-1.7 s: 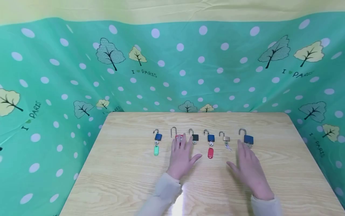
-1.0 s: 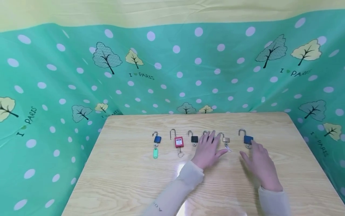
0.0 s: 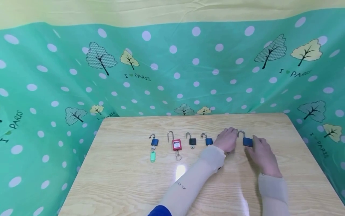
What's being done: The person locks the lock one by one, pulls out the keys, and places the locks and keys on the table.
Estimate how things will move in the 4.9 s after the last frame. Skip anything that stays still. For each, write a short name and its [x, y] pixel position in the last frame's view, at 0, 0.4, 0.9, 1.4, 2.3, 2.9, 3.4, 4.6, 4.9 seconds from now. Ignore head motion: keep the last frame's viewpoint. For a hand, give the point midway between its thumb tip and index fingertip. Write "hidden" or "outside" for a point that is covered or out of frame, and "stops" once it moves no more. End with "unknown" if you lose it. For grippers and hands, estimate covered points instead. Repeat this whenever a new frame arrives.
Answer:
large blue padlock: [247, 141] [248, 141] [247, 144] [247, 144] [238, 139] [234, 140] stops
left hand: [235, 134] [238, 138] [239, 138] [243, 134] [238, 129] [233, 129] [233, 129] [230, 130] [230, 131]
right hand: [251, 143] [248, 143] [248, 146] [246, 147] [238, 140] [236, 141] stops

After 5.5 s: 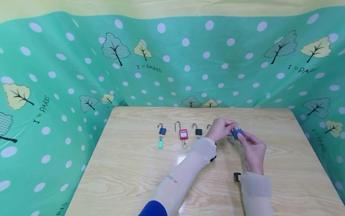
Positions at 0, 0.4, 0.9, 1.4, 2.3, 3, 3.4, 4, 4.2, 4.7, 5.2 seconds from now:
large blue padlock: [238, 133] [242, 132] [241, 132] [243, 132] [245, 132] [247, 133] [246, 133] [244, 131] stops
silver key on a ring: hidden hidden hidden [244, 141] [249, 145] [250, 146] [249, 146] [250, 147] hidden hidden hidden
left hand: [236, 125] [242, 126] [243, 128] [245, 127] [246, 128] [249, 130] [246, 129] [242, 125] [237, 124] [227, 126] [225, 128]
right hand: [240, 133] [244, 132] [244, 134] [245, 139] [252, 145] [252, 149] [252, 149] [253, 145] [248, 142] [233, 139] [231, 138]

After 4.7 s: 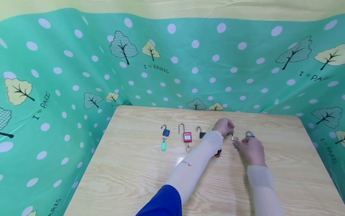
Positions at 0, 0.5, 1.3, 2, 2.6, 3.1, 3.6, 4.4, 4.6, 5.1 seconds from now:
small brass padlock: [234, 138] [235, 139] [236, 139] [236, 140] [238, 136] [237, 134] [236, 133] [234, 131] stops
bunch of small silver keys: [235, 146] hidden hidden [235, 149] [236, 145] [234, 142] [231, 141] stops
left hand: [233, 131] [231, 132] [231, 135] [232, 135] [233, 130] [233, 126] stops
right hand: [239, 144] [237, 144] [238, 143] [236, 144] [239, 138] [237, 136] [234, 135] stops

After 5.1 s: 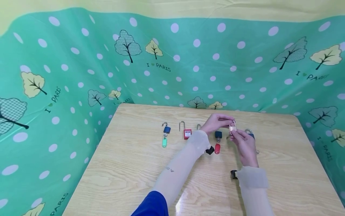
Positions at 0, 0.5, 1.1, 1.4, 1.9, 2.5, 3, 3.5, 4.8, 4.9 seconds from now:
bunch of small silver keys: [229, 137] [229, 136] [232, 136] [232, 136] [232, 137] [232, 137] [232, 137] [232, 136] [239, 144] [239, 143]
right hand: [231, 130] [231, 130] [233, 130] [233, 130] [233, 130] [234, 130] [234, 130] [233, 129] [239, 140] [240, 140]

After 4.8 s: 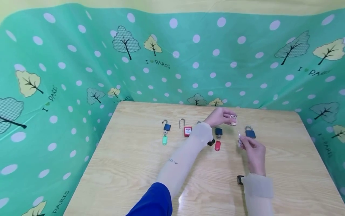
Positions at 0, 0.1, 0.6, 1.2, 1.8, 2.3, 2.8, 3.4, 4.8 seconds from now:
small brass padlock: [233, 121] [234, 122] [235, 126] [233, 132] stops
key with red tag: [218, 145] [218, 145] [218, 145] [218, 145] [218, 145] [218, 145] [218, 145] [218, 145] [214, 137]
left hand: [236, 119] [237, 120] [237, 127] [236, 132] [236, 131] [232, 127] [221, 124] [214, 125] [215, 116]
right hand: [240, 137] [241, 137] [241, 141] [241, 146] [239, 147] [240, 146] [231, 139] [219, 141] [218, 135]

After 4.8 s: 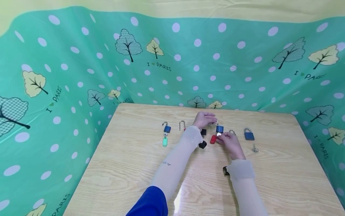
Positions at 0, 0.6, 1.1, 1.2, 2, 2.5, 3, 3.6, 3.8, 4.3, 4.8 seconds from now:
key with red tag: [214, 139] [216, 136] [213, 135] [213, 135] [213, 136] [214, 136] [215, 138] [218, 140] [219, 138] [221, 140] [224, 142]
left hand: [215, 118] [216, 116] [221, 120] [222, 119] [224, 121] [224, 123] [225, 126] [226, 126] [226, 124] [223, 120] [220, 118]
right hand: [217, 137] [216, 132] [215, 131] [214, 131] [217, 131] [218, 131] [219, 132] [221, 132] [220, 132] [220, 135] [224, 140]

